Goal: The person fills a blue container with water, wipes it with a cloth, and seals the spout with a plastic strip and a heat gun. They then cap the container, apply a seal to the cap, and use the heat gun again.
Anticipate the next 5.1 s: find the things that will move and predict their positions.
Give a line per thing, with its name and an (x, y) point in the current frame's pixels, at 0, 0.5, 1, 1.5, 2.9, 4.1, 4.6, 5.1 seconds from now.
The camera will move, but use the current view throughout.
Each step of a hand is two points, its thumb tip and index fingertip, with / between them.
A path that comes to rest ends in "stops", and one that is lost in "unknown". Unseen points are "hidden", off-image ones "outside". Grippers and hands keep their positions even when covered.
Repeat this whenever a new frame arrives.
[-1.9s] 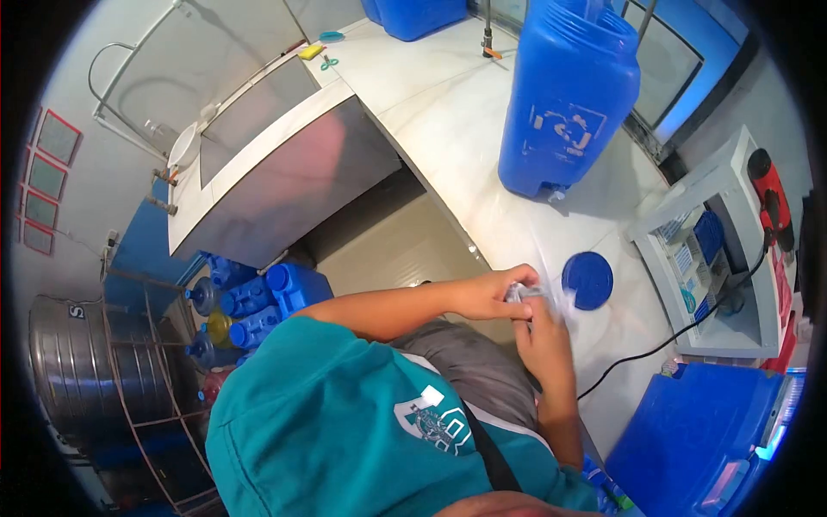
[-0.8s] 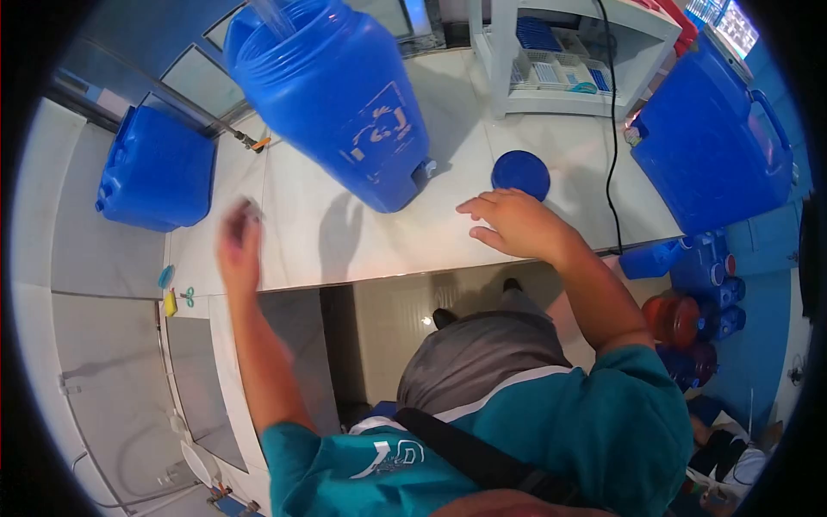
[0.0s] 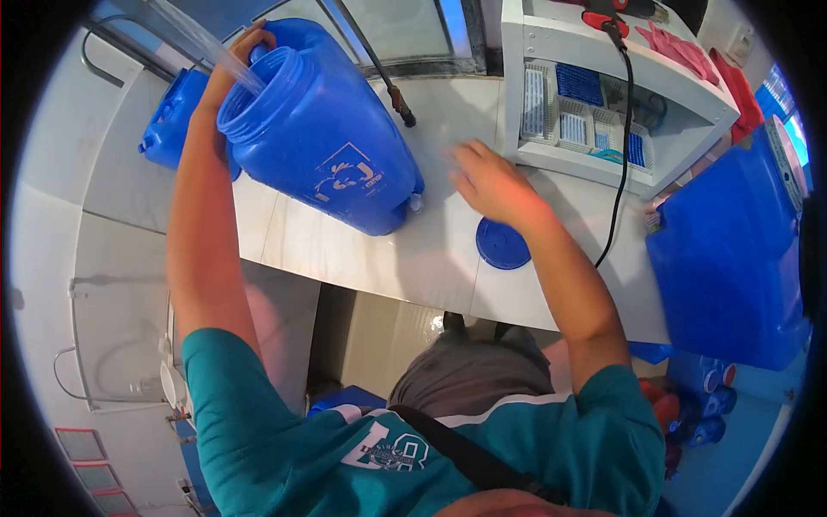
pink cloth: (677, 52) (677, 52) (677, 52) (677, 52) (677, 52) (454, 217) (335, 287) (283, 421)
left hand: (273, 64)/(273, 45) (284, 59)/(277, 36) (289, 55)/(276, 26) (284, 45)/(276, 25) (338, 220)/(340, 205) (361, 161)/(386, 140) (232, 313)/(230, 292) (318, 424)/(304, 366)
right hand: (458, 177)/(449, 153) (404, 103)/(404, 92) (449, 155)/(447, 146) (540, 227)/(540, 220) (574, 151)/(573, 138) (384, 184)/(413, 121) (447, 217)/(464, 202) (265, 407)/(248, 385)

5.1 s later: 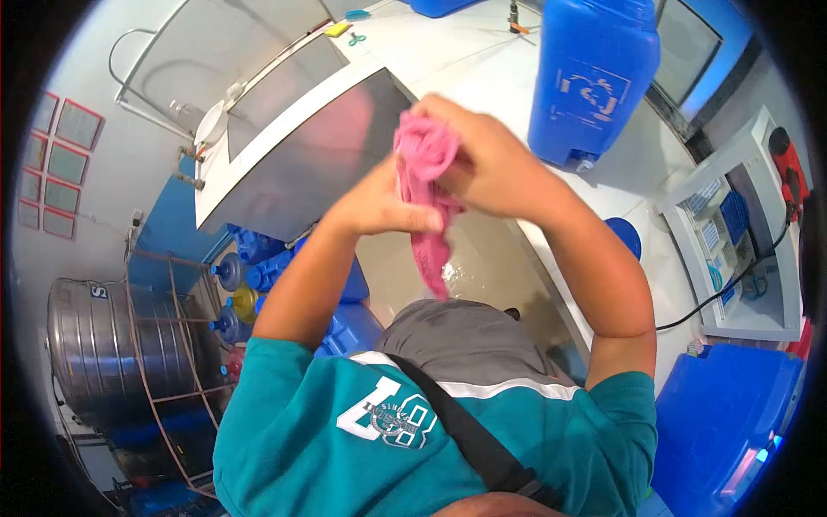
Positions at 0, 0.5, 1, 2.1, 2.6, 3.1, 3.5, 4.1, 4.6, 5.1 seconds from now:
pink cloth: (424, 187) (362, 184) (324, 253) (341, 170) (367, 161) (412, 183) (514, 178) (642, 178) (654, 198) (660, 144)
left hand: (440, 226)/(458, 171) (346, 173)/(384, 185) (297, 218)/(317, 255) (330, 166)/(334, 185) (387, 166)/(372, 182) (420, 188)/(414, 180) (510, 181)/(525, 155) (674, 233)/(694, 174) (721, 59)/(725, 78) outside
right hand: (408, 161)/(408, 129) (383, 172)/(370, 156) (346, 258)/(318, 239) (360, 147)/(331, 148) (386, 158)/(390, 151) (426, 189)/(430, 183) (514, 197)/(552, 174) (746, 204)/(748, 189) (707, 269)/(722, 208) (644, 51)/(652, 49)

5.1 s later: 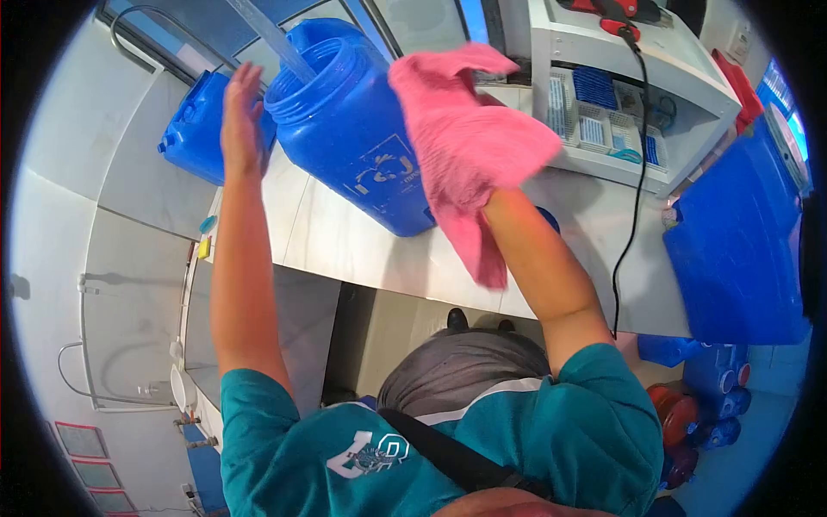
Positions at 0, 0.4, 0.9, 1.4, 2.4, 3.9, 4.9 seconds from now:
pink cloth: (468, 149) (442, 105) (431, 95) (444, 95) (445, 121) (338, 143) (313, 151)
left hand: (243, 70)/(252, 61) (255, 100)/(278, 87) (256, 101)/(281, 91) (260, 95)/(283, 85) (260, 94)/(284, 84) (290, 74)/(300, 76) (178, 164)/(204, 141)
right hand: (365, 111)/(380, 83) (377, 59)/(395, 58) (391, 41)/(392, 39) (368, 49)/(367, 54) (387, 45)/(371, 51) (307, 197)/(303, 173) (278, 184)/(271, 164)

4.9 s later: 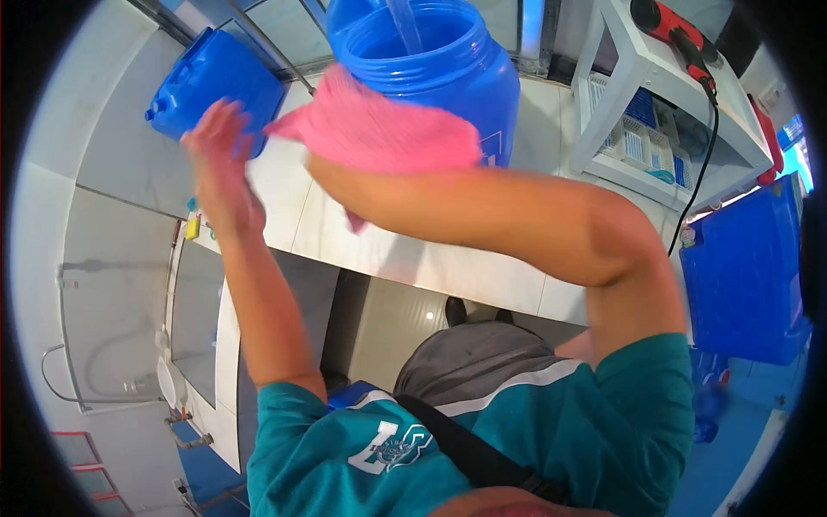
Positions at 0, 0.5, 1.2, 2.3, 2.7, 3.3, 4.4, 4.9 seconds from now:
pink cloth: (381, 132) (375, 117) (334, 60) outside outside (328, 103) (335, 97) (323, 67)
left hand: (187, 134)/(222, 103) (406, 118)/(397, 79) (300, 11)/(287, 0) outside (396, 7)/outside (367, 60)/(363, 45) (347, 30)/(343, 34) (352, 33)/(351, 19)
right hand: (330, 170)/(320, 141) (577, 62)/(573, 42) (523, 45)/(484, 30) (523, 51)/(485, 31) (523, 51)/(485, 31) (528, 53)/(487, 37) (527, 58)/(487, 40) (530, 61)/(490, 39)

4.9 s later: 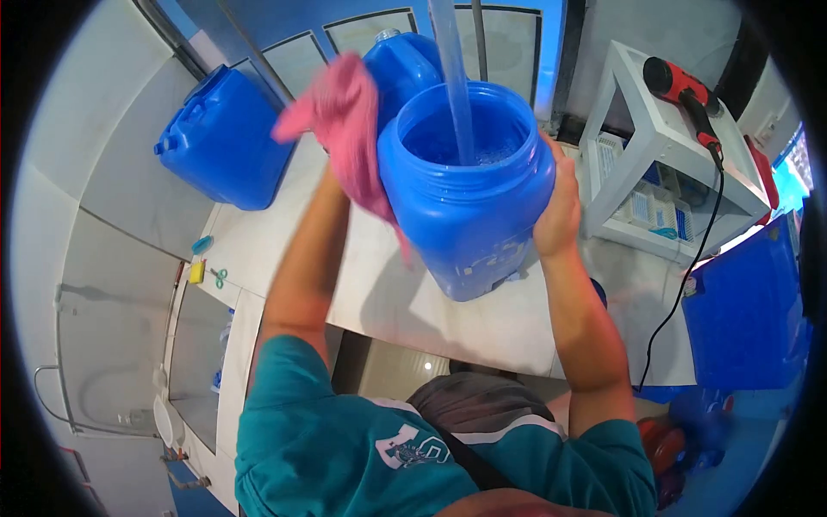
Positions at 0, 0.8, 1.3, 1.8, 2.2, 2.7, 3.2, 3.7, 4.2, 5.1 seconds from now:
pink cloth: (346, 129) (364, 170) (367, 120) (424, 294) (471, 317) (549, 254) (555, 202) (438, 232) (488, 285) (558, 179)
left hand: (377, 95)/(376, 79) (429, 156)/(440, 146) (368, 120)/(379, 109) (468, 286)/(475, 262) (492, 349)/(498, 321) (368, 123)/(376, 95) (368, 109)/(383, 99) (363, 108)/(389, 108) (366, 109)/(386, 102) (364, 119)/(386, 100)
right hand: (570, 156)/(528, 124) (574, 160)/(524, 128) (573, 162)/(530, 128) (562, 165)/(529, 131) (542, 292)/(560, 247) (500, 284)/(492, 254) (513, 192)/(503, 142) (402, 273)/(404, 219) (456, 315)/(449, 292) (489, 140)/(484, 123)

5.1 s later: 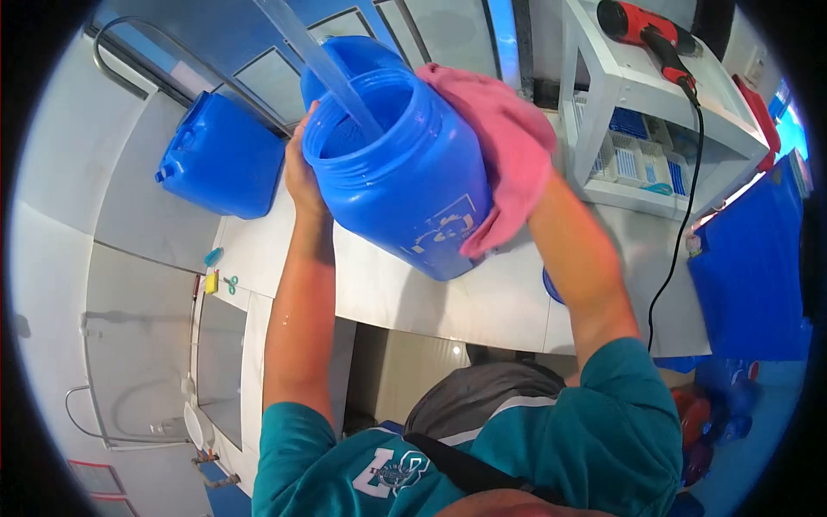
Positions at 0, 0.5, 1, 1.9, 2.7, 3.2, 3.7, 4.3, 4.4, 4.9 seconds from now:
pink cloth: (507, 145) (447, 81) (490, 233) (416, 245) (312, 220) (384, 265) (311, 151) (359, 41) (331, 58) (331, 193)
left hand: (294, 129)/(318, 106) (296, 132)/(318, 109) (294, 142)/(315, 123) (288, 223)/(284, 196) (361, 167)/(328, 128) (361, 215)/(370, 197) (317, 100)/(320, 96) (371, 26)/(375, 22) (353, 19)/(358, 14) (328, 129)/(352, 116)
right hand: (423, 119)/(422, 104) (399, 61)/(380, 65) (486, 190)/(474, 164) (381, 285)/(365, 236) (497, 216)/(484, 196) (469, 139)/(469, 135) (478, 201)/(476, 154) (476, 214)/(477, 156) stops

